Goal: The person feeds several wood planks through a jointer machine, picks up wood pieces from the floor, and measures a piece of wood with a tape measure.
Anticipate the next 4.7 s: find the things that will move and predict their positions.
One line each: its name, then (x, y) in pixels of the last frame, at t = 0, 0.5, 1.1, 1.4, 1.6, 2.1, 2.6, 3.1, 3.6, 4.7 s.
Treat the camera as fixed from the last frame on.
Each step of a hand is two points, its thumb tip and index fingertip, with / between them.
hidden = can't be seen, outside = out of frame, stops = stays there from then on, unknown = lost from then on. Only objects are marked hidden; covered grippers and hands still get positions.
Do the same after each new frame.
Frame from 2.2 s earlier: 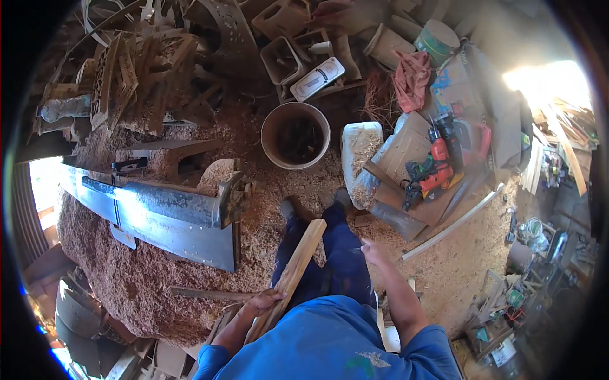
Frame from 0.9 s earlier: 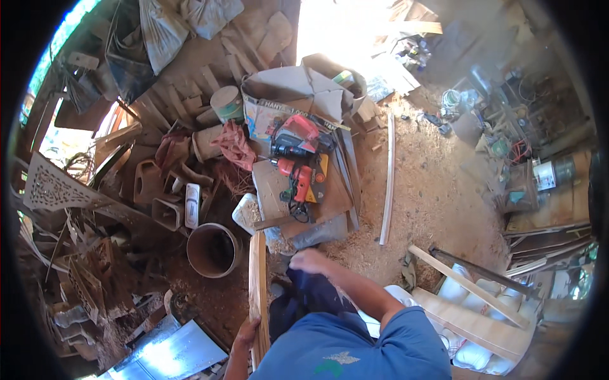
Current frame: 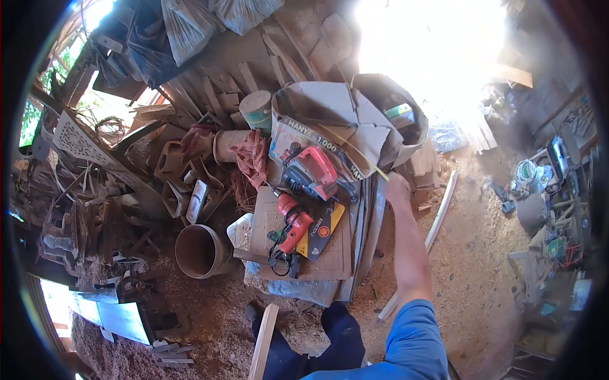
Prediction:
light wooden plank: (261, 351) (236, 346) (196, 353) (188, 356) (184, 358) (180, 357) (169, 358) (161, 360) (155, 366) (158, 367)
yellow tape measure strip: (353, 150) (195, 259) (103, 367) (103, 370) (101, 373) (99, 376) (97, 375) outside outside outside
left hand: (240, 373)/(249, 376) (221, 338)/(250, 342) (183, 367)/(211, 354) (173, 371)/(201, 349) (169, 374)/(197, 348) (166, 375)/(188, 343) (157, 375)/(179, 342) (153, 375)/(169, 346) outside/(162, 354) outside/(164, 355)
right hand: (391, 183)/(391, 180) (317, 335)/(316, 324) outside/(195, 373) outside/(186, 373) outside/(181, 374) outside/(172, 377) outside/(163, 375) unknown

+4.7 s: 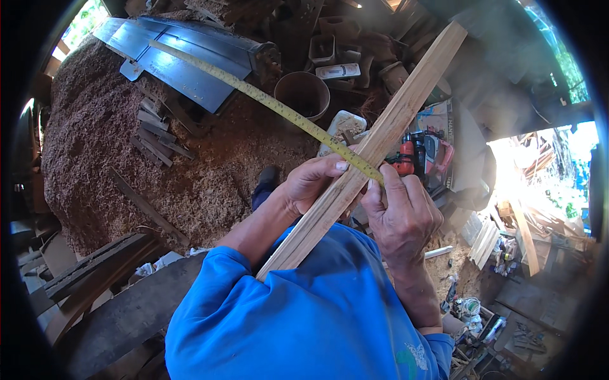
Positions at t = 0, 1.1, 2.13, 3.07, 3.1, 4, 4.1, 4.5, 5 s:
light wooden plank: (368, 156) (346, 171) stops
yellow tape measure strip: (271, 104) (256, 129) (256, 126) (246, 128) stops
left hand: (341, 160)/(370, 151) (330, 160)/(357, 156) (334, 156)/(358, 150) (332, 155)/(361, 146) stops
right hand: (379, 184)/(386, 165) (351, 195)/(357, 180) (352, 190)/(358, 171) (349, 191)/(355, 174) (349, 191)/(355, 174) (351, 188)/(357, 169) stops

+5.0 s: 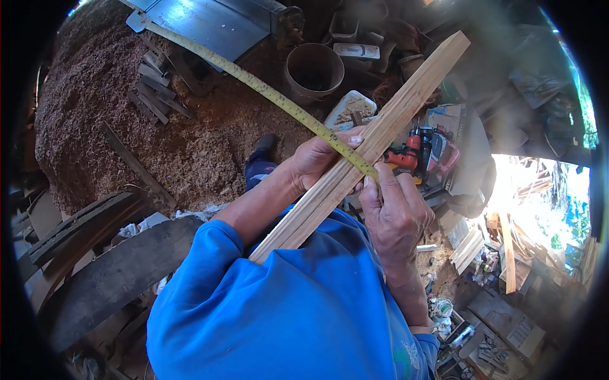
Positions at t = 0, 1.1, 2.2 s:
light wooden plank: (363, 156) (366, 135) (277, 101)
yellow tape measure strip: (266, 91) (464, 89) hidden
left hand: (352, 135)/(381, 133) (352, 151)/(362, 131) (280, 113)/(304, 82)
right hand: (370, 182)/(379, 162) (423, 188)/(423, 179) (384, 143)/(390, 86)

